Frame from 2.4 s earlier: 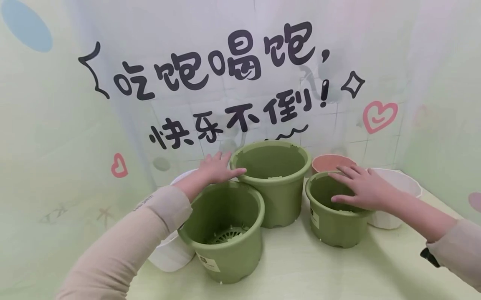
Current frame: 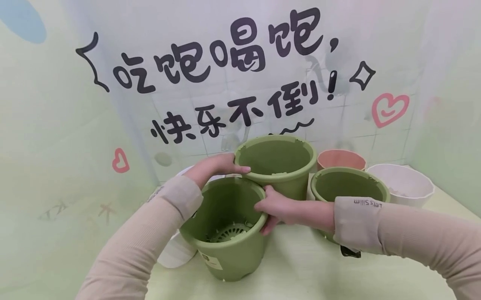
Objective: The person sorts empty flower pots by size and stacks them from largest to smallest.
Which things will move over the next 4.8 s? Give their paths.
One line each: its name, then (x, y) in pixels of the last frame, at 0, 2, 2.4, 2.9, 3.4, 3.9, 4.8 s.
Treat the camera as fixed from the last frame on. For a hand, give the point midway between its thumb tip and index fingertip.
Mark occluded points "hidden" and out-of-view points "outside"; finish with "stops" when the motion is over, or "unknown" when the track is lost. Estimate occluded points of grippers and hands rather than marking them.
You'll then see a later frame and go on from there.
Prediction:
medium green flower pot: (225, 227) (278, 132) (273, 117) (273, 136) (273, 150) (272, 156) (274, 156)
right hand: (251, 200) (312, 92) (305, 90) (299, 119) (297, 143) (298, 149) (299, 149)

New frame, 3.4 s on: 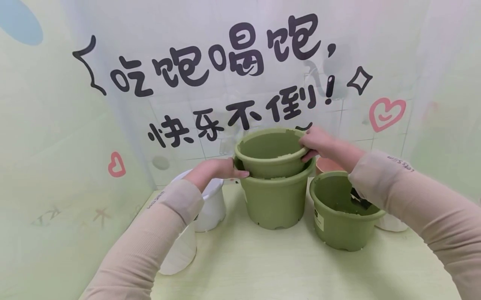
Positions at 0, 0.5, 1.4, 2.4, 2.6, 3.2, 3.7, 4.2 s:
right hand: (296, 147) (296, 153) (297, 152) (294, 155) (294, 155) (332, 150) (367, 180) (368, 191)

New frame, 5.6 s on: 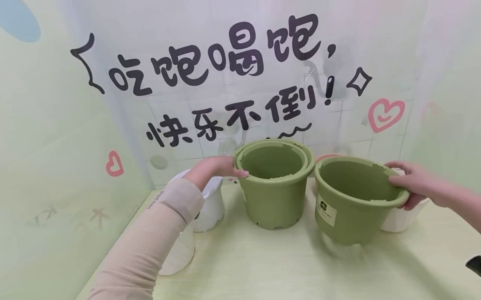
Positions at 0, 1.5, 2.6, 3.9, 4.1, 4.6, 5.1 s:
small green flower pot: (358, 200) (278, 131) (274, 158) (274, 161) stops
right hand: (379, 174) (300, 114) (295, 151) (291, 158) (292, 158) (291, 159) (294, 147)

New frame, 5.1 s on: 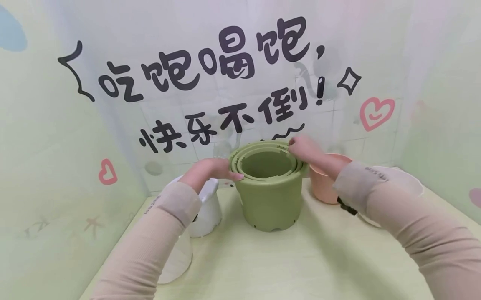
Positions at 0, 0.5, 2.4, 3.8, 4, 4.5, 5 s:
white round-rimmed flower pot: (203, 209) (203, 209) hidden (183, 176) (178, 161) (202, 127) (252, 127)
right hand: (287, 148) (337, 130) (294, 154) stops

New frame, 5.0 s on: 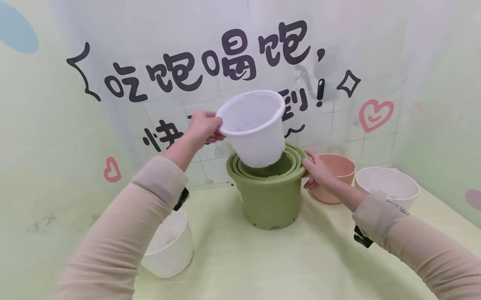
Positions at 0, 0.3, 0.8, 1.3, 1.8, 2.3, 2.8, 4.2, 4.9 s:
white round-rimmed flower pot: (253, 127) (262, 140) (264, 149) (267, 157) (267, 158) (265, 161) stops
left hand: (214, 122) (224, 129) (229, 141) (237, 159) (236, 162) (227, 154) (223, 159) stops
right hand: (297, 154) (297, 155) (297, 154) (297, 155) (296, 155) (297, 155) (297, 155) (391, 177) (401, 165)

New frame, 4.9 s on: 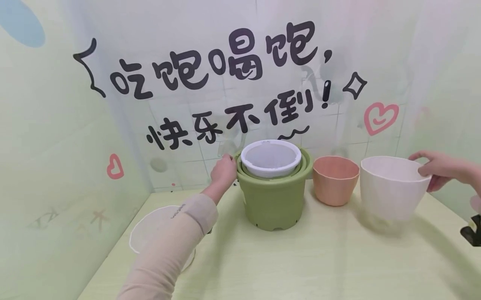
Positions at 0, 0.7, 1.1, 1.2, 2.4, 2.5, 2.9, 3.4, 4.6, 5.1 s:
white faceted flower pot: (393, 189) (341, 134) (301, 125) (292, 127) (270, 153) stops
right hand: (407, 168) (358, 114) (318, 106) (310, 108) (287, 147) (287, 148) (289, 154) (285, 152) (349, 169) unknown

